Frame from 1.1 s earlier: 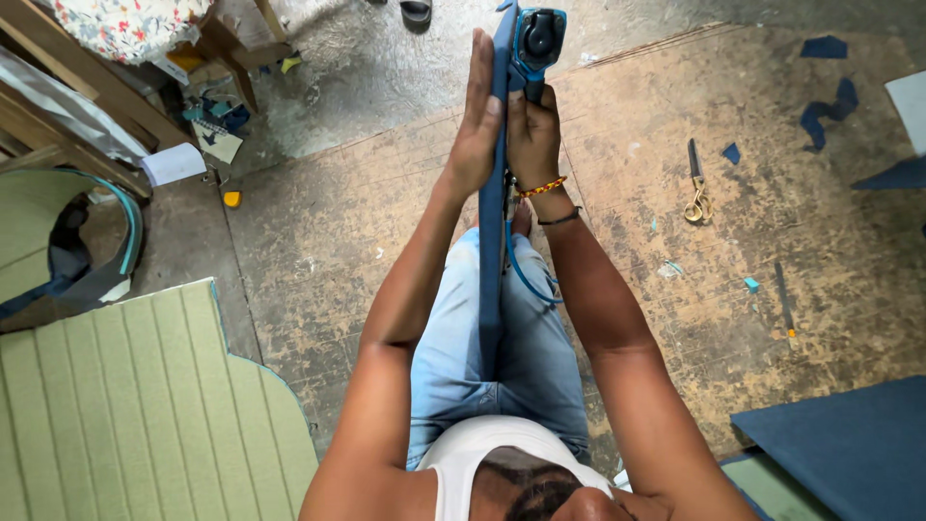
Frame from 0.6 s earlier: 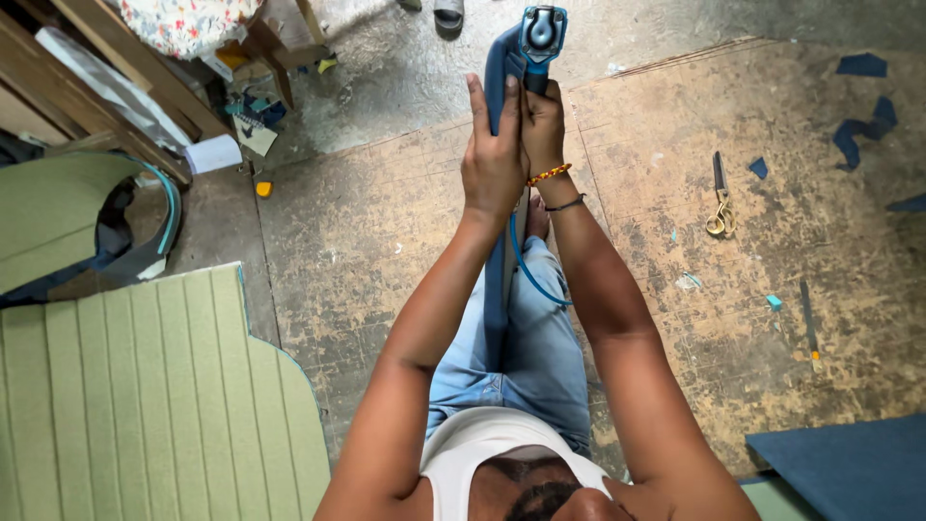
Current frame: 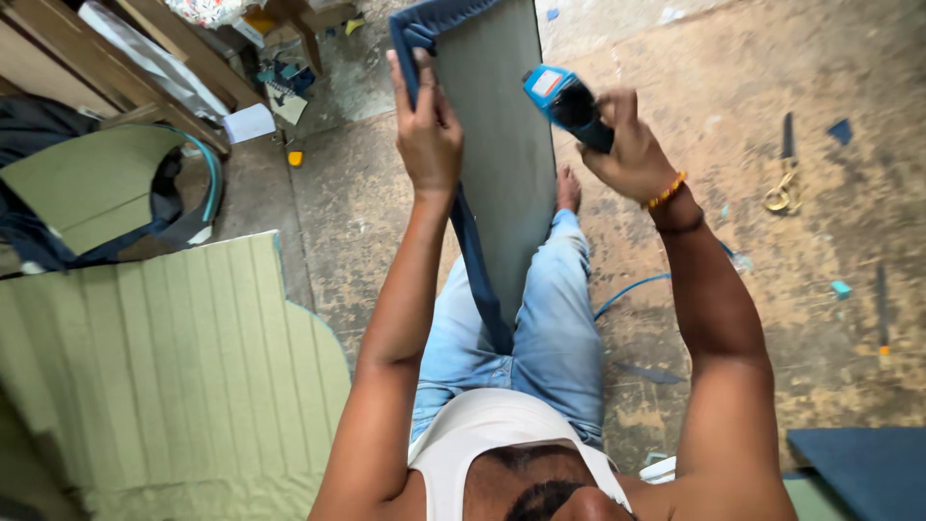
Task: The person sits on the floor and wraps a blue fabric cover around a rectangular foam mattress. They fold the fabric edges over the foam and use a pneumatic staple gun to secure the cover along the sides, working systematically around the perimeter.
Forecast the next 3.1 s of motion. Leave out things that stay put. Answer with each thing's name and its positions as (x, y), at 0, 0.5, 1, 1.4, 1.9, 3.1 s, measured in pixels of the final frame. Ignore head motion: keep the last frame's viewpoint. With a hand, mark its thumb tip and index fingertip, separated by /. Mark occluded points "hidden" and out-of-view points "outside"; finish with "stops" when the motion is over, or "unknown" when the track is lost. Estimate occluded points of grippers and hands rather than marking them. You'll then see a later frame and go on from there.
foam panel with blue fabric cover: (495, 152) (505, 165) (501, 167) (501, 168) (519, 170) (530, 175)
blue pneumatic staple gun: (570, 107) (491, 69) (495, 89) (510, 67) (581, 80) (593, 73)
left hand: (436, 90)/(421, 45) (416, 97)/(400, 52) (420, 103)/(401, 51) (441, 97)/(414, 47) (481, 95)/(501, 30) (522, 109)/(527, 52)
right hand: (577, 144)/(602, 102) (502, 106)/(501, 88) (511, 122)/(507, 105) (517, 105)/(519, 81) (548, 107)/(540, 99) (581, 99)/(567, 119)

